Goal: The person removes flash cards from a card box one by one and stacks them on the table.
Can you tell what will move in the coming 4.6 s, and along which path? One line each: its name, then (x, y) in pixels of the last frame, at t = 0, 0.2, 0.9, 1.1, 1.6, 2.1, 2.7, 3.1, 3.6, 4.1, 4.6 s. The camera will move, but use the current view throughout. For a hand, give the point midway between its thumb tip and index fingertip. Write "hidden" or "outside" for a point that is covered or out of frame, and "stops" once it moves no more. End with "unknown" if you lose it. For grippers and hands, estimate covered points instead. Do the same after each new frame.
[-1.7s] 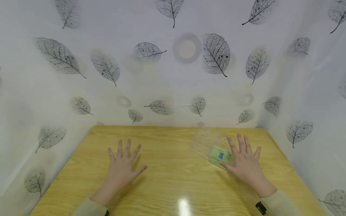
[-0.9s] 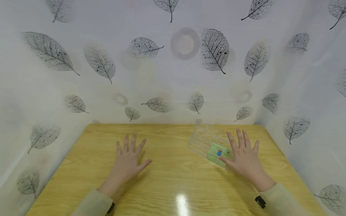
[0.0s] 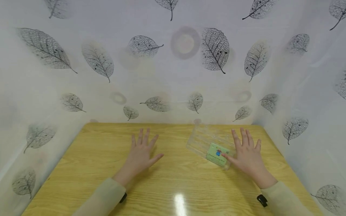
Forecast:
left hand: (160, 145) (164, 144) (177, 142) (181, 141) (188, 140) (194, 141) (196, 141) (195, 141) (193, 141) (191, 142) (188, 144)

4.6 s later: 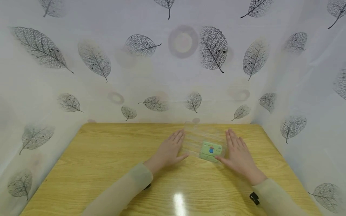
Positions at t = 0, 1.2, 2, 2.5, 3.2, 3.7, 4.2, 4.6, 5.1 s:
clear plastic card box: (204, 145) (193, 145) (184, 146) (179, 146) stops
green flash card with blue figure: (211, 152) (201, 152) (192, 152) (187, 152) (184, 152) stops
left hand: (186, 144) (175, 147) (166, 152) (162, 149) (168, 139) (165, 140) (162, 140) stops
right hand: (222, 144) (210, 144) (200, 144) (195, 143) (192, 143) (191, 143) unknown

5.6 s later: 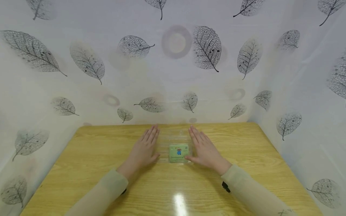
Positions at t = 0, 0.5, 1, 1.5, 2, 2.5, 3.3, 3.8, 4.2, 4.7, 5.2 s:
right hand: (187, 144) (186, 144) (187, 143) (191, 143) (193, 142) (194, 143) (190, 146) (189, 146) stops

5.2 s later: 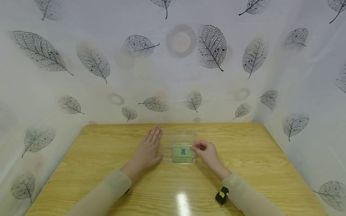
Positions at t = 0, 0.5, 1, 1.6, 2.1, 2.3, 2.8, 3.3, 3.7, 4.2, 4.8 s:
green flash card with blue figure: (183, 153) (184, 152) (185, 152) (187, 148) (189, 146) (190, 146) (194, 145) (201, 145) (205, 144) (208, 146) (209, 149)
right hand: (191, 148) (192, 147) (194, 145) (196, 141) (199, 139) (200, 138) (204, 137) (210, 136) (214, 136) (218, 137) (218, 141)

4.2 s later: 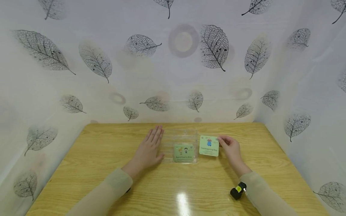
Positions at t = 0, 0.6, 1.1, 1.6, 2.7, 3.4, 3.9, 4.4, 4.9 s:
green flash card with blue figure: (209, 146) (210, 149) (209, 150) (205, 151) (205, 155) stops
right hand: (219, 137) (219, 141) (218, 143) (217, 144) (217, 145) (214, 142) (211, 141) (207, 141) (204, 141)

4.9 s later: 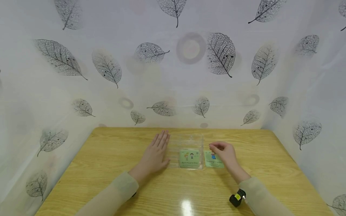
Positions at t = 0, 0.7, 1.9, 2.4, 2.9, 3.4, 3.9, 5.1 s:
right hand: (210, 146) (205, 149) (200, 152) (199, 153) (199, 153) (199, 153) (200, 152) (202, 150)

